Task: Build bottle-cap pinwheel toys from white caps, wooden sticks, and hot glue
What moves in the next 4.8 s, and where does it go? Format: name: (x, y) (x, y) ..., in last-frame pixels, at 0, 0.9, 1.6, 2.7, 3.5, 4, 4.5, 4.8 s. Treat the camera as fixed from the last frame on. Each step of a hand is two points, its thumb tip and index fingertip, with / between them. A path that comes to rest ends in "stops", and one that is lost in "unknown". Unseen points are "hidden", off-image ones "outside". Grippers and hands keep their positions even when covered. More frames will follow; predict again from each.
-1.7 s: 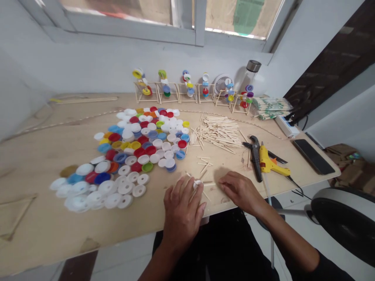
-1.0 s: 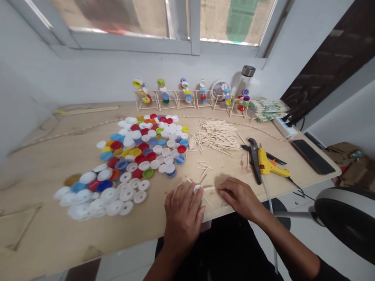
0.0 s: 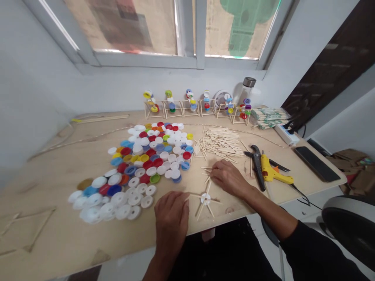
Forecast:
yellow hot glue gun: (270, 171) (270, 171) (270, 171) (268, 169) (268, 186) (268, 206) (255, 253) (249, 250)
short wooden stick: (207, 179) (211, 181) (212, 209) outside outside outside outside outside
left hand: (185, 204)/(191, 196) (193, 211)/(194, 214) (194, 222)/(198, 215) (211, 260)/(211, 244) (217, 271)/(217, 249) (218, 260)/(219, 239) (217, 256)/(218, 240) (217, 253)/(217, 238)
right hand: (212, 176)/(212, 179) (214, 175)/(214, 178) (220, 206)/(220, 210) (278, 178)/(273, 169) unknown

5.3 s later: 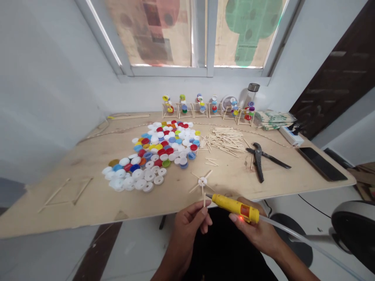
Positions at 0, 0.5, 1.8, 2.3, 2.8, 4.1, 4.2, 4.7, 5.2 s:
yellow hot glue gun: (237, 208) (238, 201) (238, 191) (275, 160) (269, 161) (265, 162) stops
short wooden stick: (204, 200) (208, 194) (206, 190) (211, 195) hidden (209, 178) (209, 179) stops
left hand: (210, 207)/(212, 203) (213, 200)/(216, 198) (209, 194)/(213, 194) (213, 199)/(219, 201) unknown
right hand: (230, 215)/(238, 222) (232, 209)/(238, 215) (235, 199)/(243, 206) (273, 166)/(275, 166) (275, 167)/(272, 159) (212, 179)/(212, 185) (211, 179)/(209, 184) stops

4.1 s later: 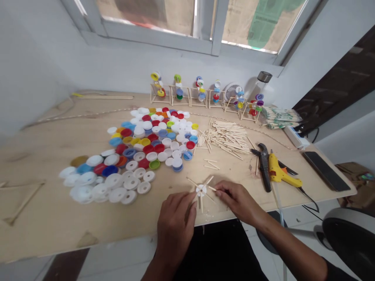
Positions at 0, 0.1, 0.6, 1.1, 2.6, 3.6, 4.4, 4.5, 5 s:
left hand: (193, 204)/(197, 195) (193, 202)/(197, 194) (192, 200)/(198, 194) (192, 200)/(198, 195) (199, 205)/(205, 191) (192, 205)/(200, 193) (187, 199)/(193, 193) (186, 197)/(194, 192) (184, 196)/(190, 186)
right hand: (217, 191)/(215, 198) (215, 191)/(211, 196) (213, 190)/(209, 194) (213, 191)/(208, 193) (213, 193)/(206, 193) (223, 178)/(218, 179) (222, 168)/(219, 169) stops

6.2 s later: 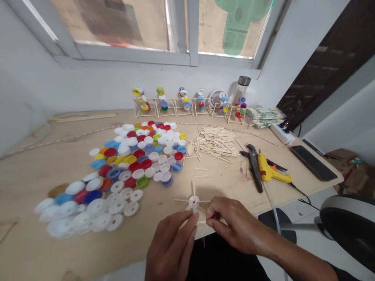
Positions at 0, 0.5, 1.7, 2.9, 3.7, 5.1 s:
yellow hot glue gun: (267, 170) (267, 170) hidden (218, 221) (217, 220) (229, 200)
short wooden stick: (201, 223) (195, 214) (188, 202) (183, 202) stops
left hand: (189, 232)/(199, 219) (185, 227)/(191, 219) (185, 211)/(187, 207) (180, 211)/(182, 206) (182, 212)/(183, 208) (180, 212)/(183, 209)
right hand: (210, 221)/(210, 223) (258, 178)/(253, 178) unknown

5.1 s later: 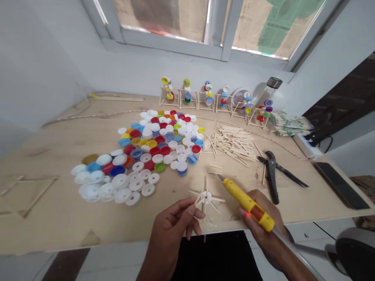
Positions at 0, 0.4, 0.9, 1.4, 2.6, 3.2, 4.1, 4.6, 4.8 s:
yellow hot glue gun: (248, 205) (290, 177) (285, 178) (286, 181) stops
short wooden stick: (200, 197) (198, 199) (204, 200) (212, 206) (219, 191) (214, 194) stops
left hand: (197, 205)/(197, 202) (198, 206)/(197, 204) (206, 208)/(205, 205) (212, 213)/(211, 212) (195, 207)/(200, 201) (192, 201)/(200, 196) stops
right hand: (242, 208)/(246, 211) (287, 183)/(287, 178) (289, 186)/(286, 179) (286, 192)/(283, 180) (223, 194)/(223, 196) (219, 194)/(216, 197) stops

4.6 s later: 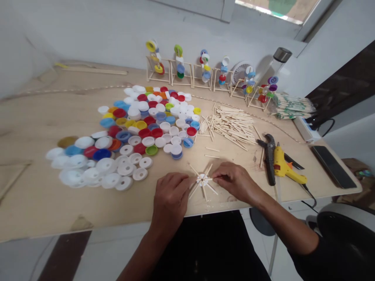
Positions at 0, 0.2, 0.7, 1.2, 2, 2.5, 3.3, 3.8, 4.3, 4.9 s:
short wooden stick: (213, 156) (213, 156) (213, 156) (213, 156) (213, 156) (213, 156) (213, 156) (214, 156) (211, 180) (209, 179)
left hand: (187, 185)/(195, 181) (187, 185)/(196, 181) (188, 185)/(197, 179) (187, 186)/(196, 180) (208, 199)/(210, 184) (203, 201)/(207, 188) (184, 201)/(194, 199) (177, 191)/(186, 185) (179, 194)/(188, 186) (191, 193)/(200, 184)
right hand: (217, 178)/(210, 181) (216, 178)/(210, 181) (216, 179)/(210, 181) (216, 179)/(212, 180) (291, 144)/(291, 129) (274, 152)/(269, 144) (220, 160)/(217, 160) (225, 159)/(222, 162) (220, 182)/(219, 185) (218, 181)/(216, 184)

